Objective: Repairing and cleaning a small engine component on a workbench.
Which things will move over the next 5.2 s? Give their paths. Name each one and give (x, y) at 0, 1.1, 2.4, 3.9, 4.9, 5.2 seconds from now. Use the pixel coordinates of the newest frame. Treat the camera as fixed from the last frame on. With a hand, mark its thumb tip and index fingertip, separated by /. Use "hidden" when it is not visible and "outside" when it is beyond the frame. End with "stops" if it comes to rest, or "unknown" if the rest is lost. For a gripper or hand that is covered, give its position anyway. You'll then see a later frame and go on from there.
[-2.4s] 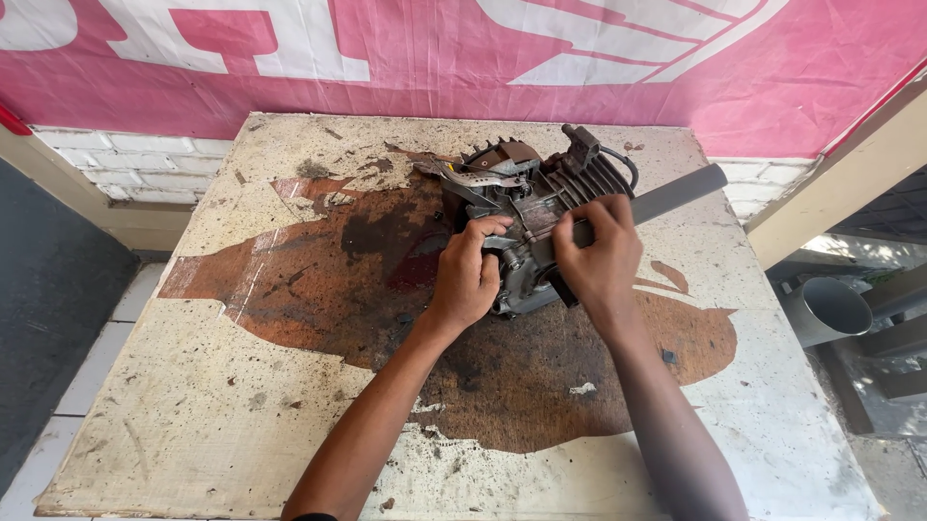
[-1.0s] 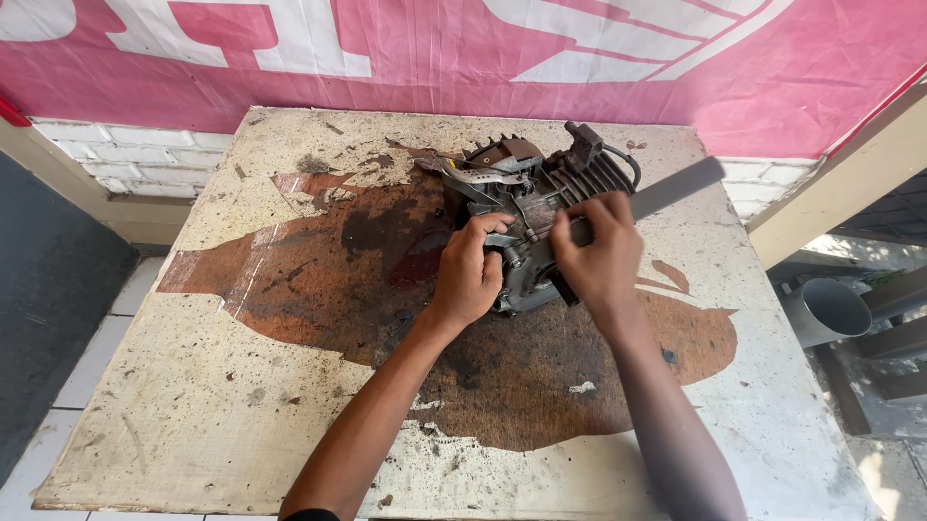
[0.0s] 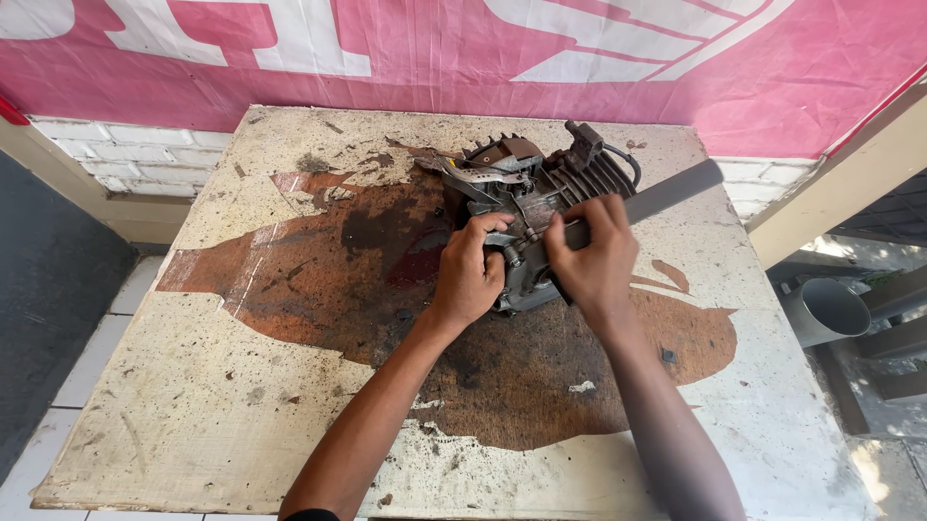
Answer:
long grey plastic pipe: (640, 205) (662, 200) (669, 199) (655, 206) (670, 203) (646, 207)
left hand: (487, 254)/(503, 230) (482, 226)/(489, 225) (488, 256)/(530, 234) (496, 246)/(502, 239) stops
right hand: (556, 216)/(565, 221) (576, 210)/(584, 214) (585, 210)/(593, 213) (569, 214)/(581, 221) (583, 211)/(588, 215) (561, 215)/(572, 224)

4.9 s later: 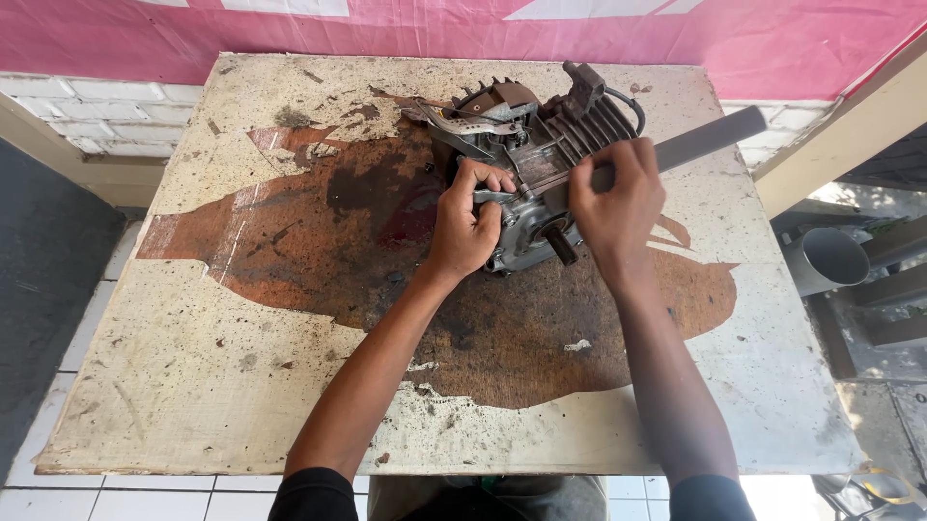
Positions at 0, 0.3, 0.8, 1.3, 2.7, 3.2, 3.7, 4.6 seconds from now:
long grey plastic pipe: (676, 151) (650, 156) (650, 153) (654, 151) (641, 151) (649, 147) (639, 158) (635, 161)
right hand: (582, 162)/(587, 167) (558, 167)/(569, 177) (564, 164)/(574, 173) (565, 166)/(576, 173) (554, 173)/(565, 180) (559, 172)/(568, 178) (552, 175)/(560, 180) (545, 178)/(554, 179)

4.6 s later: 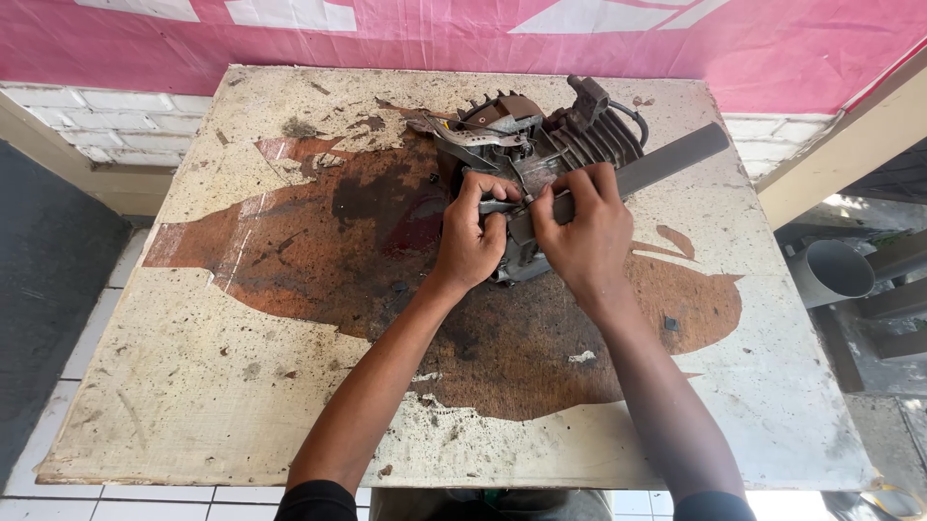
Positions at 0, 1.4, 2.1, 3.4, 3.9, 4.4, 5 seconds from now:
long grey plastic pipe: (637, 174) (646, 173) (661, 164) (668, 162) (674, 161) (661, 164) (637, 182)
right hand: (549, 189)/(558, 190) (554, 185)/(560, 189) (573, 177)/(579, 180) (576, 171)/(585, 177) (582, 172)/(591, 175) (577, 175)/(577, 179) (552, 182)/(555, 188)

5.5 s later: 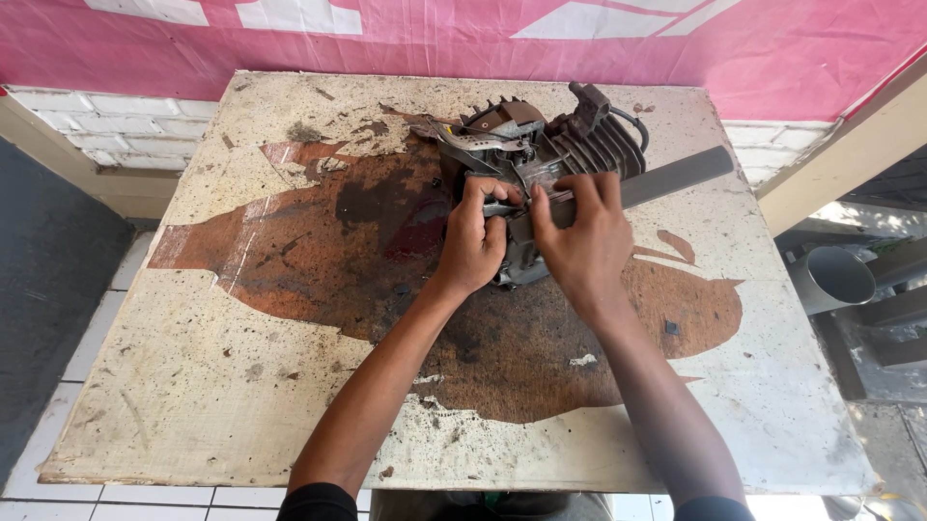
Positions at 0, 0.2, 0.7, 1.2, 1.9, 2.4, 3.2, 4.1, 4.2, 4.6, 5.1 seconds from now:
long grey plastic pipe: (639, 188) (664, 179) (661, 185) (651, 181) (660, 177) (658, 175) (643, 173) (653, 173) (662, 171) stops
right hand: (541, 188)/(556, 191) (575, 181)/(585, 182) (574, 184)/(585, 170) (565, 189)/(572, 180) (577, 182)/(587, 175) (574, 181)/(589, 171) (555, 190)/(562, 187) (569, 184)/(575, 180) (576, 182)/(584, 178) (581, 182)/(586, 175) (585, 180)/(588, 177)

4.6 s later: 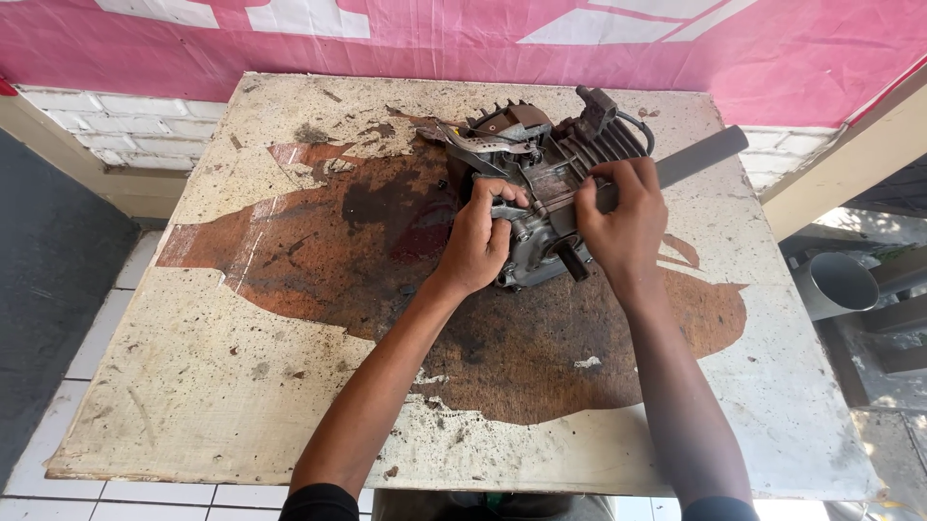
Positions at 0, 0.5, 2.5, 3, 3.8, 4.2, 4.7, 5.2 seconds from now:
long grey plastic pipe: (669, 169) (667, 171) (647, 178) (647, 179) (639, 183) (680, 164) (675, 181) (665, 185)
right hand: (584, 184)/(590, 178) (589, 183)/(592, 180) (564, 194)/(561, 200) (566, 194)/(561, 200) (563, 196)/(558, 202) (590, 178)/(596, 173) (591, 189)/(595, 183) (583, 190)/(593, 190)

